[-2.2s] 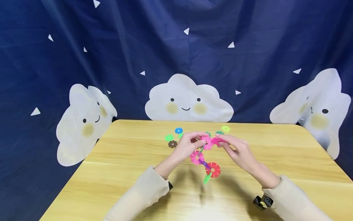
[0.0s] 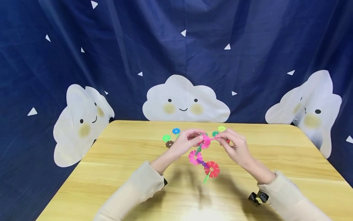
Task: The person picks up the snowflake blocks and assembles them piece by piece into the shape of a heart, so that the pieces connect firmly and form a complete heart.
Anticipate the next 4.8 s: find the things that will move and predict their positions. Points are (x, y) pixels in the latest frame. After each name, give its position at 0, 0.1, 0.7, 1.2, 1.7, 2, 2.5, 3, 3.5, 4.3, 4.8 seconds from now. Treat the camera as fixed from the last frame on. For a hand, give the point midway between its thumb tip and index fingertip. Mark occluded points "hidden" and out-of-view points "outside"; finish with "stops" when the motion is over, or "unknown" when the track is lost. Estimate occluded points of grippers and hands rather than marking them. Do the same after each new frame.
multicolored snowflake block chain: (200, 160) (200, 159) (198, 161) (193, 160) (197, 159) (195, 159) (193, 160) stops
pink snowflake block: (213, 139) (213, 139) (207, 140) (200, 140) (205, 139) (203, 140) (203, 142) (201, 141) (202, 143) stops
red snowflake block: (227, 141) (227, 141) (227, 141) (227, 141) (224, 142) (222, 150) (221, 153) (216, 139) (214, 140) (213, 140) (211, 142)
left hand: (204, 134) (204, 132) (212, 141) (207, 142) (209, 141) (206, 143) (205, 144) (204, 143) (205, 144) stops
right hand: (216, 139) (215, 140) (212, 143) (227, 132) (223, 142) (221, 148) (222, 152) (216, 138) (214, 139) (214, 141) (211, 143)

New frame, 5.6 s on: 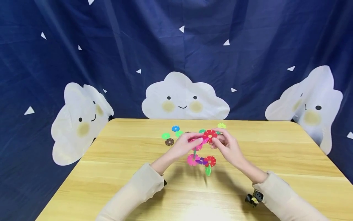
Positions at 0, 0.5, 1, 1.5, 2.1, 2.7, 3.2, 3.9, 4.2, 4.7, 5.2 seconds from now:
multicolored snowflake block chain: (196, 158) (194, 160) (193, 162) (188, 160) (185, 160) (183, 159) (185, 160) (184, 160) (186, 161) (188, 162) (190, 163)
pink snowflake block: (203, 141) (200, 142) (197, 144) (191, 142) (187, 143) (187, 143) (189, 144) (188, 143) (190, 143) (192, 144) (194, 144)
red snowflake block: (210, 136) (207, 137) (203, 139) (197, 136) (194, 137) (194, 137) (196, 137) (195, 137) (197, 137) (200, 138) (201, 139)
brown snowflake block: (205, 140) (205, 140) (205, 140) (205, 140) (204, 141) (203, 151) (207, 154) (211, 141) stops
left hand: (202, 138) (202, 132) (204, 135) (198, 133) (194, 133) (194, 134) (196, 134) (195, 133) (196, 134) (199, 135) (200, 135)
right hand: (211, 136) (209, 136) (207, 136) (212, 132) (206, 143) (206, 154) (207, 156) (209, 141) stops

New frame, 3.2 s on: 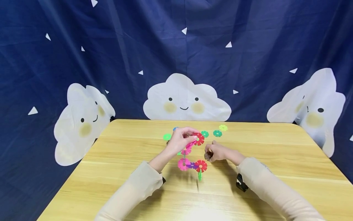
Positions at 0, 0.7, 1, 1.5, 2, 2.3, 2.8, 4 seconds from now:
multicolored snowflake block chain: (186, 161) (186, 161) (188, 162) (190, 164) (192, 165) (192, 165) (193, 165) (188, 164)
red snowflake block: (198, 139) (197, 138) (199, 139) (202, 140) (203, 140) (204, 140) (204, 140) (205, 143)
brown snowflake block: (208, 155) (213, 142) (213, 139) (213, 140) (213, 141) stops
left hand: (198, 136) (197, 135) (197, 135) (201, 136) (202, 136) (203, 136) (204, 136) (206, 139)
right hand: (208, 158) (211, 142) (210, 140) (211, 143) (211, 143) (212, 144) (214, 144) (217, 143)

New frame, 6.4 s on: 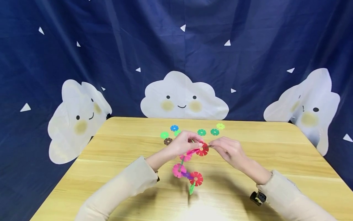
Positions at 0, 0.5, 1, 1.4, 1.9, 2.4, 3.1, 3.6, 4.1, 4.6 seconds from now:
multicolored snowflake block chain: (183, 168) (181, 164) (175, 162) (168, 160) (168, 160) (171, 160) (170, 161) (167, 161) (170, 160) (170, 159)
red snowflake block: (202, 149) (197, 145) (191, 142) (182, 138) (182, 139) (186, 139) (185, 140) (182, 141) (186, 140) (188, 142)
brown snowflake block: (212, 146) (207, 141) (200, 138) (190, 133) (190, 134) (194, 136) (194, 137) (191, 137) (196, 140) (196, 143)
light green snowflake block: hidden hidden hidden (193, 140) (196, 148) (197, 151) (197, 155) (202, 144) (207, 139) (207, 141)
left hand: (202, 145) (207, 141) (201, 141) (193, 136) (192, 137) (196, 139) (196, 140) (192, 140) (198, 143) (199, 145)
right hand: (210, 148) (208, 144) (205, 139) (197, 141) (197, 151) (195, 153) (197, 156) (201, 143) (207, 138) (206, 142)

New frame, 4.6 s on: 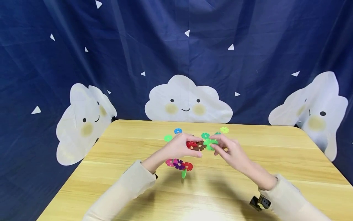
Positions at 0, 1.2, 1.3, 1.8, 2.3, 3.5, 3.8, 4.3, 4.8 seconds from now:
multicolored snowflake block chain: (174, 161) (175, 161) (176, 161) (181, 163) (180, 163) (180, 168) (178, 169) (165, 166) (166, 165)
red snowflake block: (191, 145) (193, 143) (193, 142) (195, 141) (192, 141) (190, 149) (186, 150) (173, 146) (175, 147)
brown snowflake block: (200, 146) (202, 145) (203, 142) (205, 139) (201, 137) (196, 143) (190, 144) (182, 145) (184, 145)
light green snowflake block: (210, 144) (212, 140) (212, 138) (213, 134) (208, 133) (202, 138) (200, 138) (185, 135) (187, 137)
left hand: (202, 148) (205, 147) (205, 145) (207, 141) (204, 140) (201, 134) (198, 134) (184, 131) (186, 133)
right hand: (209, 145) (208, 141) (209, 139) (212, 135) (210, 134) (203, 135) (200, 136) (194, 147) (183, 159)

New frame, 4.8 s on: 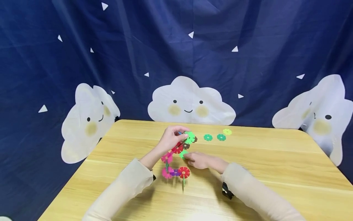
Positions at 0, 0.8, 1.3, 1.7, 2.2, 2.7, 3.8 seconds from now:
multicolored snowflake block chain: (168, 166) (171, 167) (171, 166) (173, 166) (175, 167) (177, 165) (179, 163)
red snowflake block: (178, 148) (180, 149) (181, 149) (182, 149) (184, 150) (188, 150) (189, 149)
brown snowflake block: (186, 145) (187, 145) (186, 145) (187, 145) (190, 144) (194, 146) (196, 145)
light green snowflake block: (189, 138) (192, 139) (192, 139) (193, 138) (196, 140) (201, 141) (203, 139)
light green snowflake block: (184, 154) (199, 163) (200, 163) (202, 165) (211, 139) (211, 136) (212, 135)
left hand: (188, 134) (192, 135) (192, 135) (193, 135) (196, 137) (200, 139) (202, 138)
right hand: (185, 160) (198, 167) (199, 167) (200, 168) (206, 139) (208, 132) (210, 130)

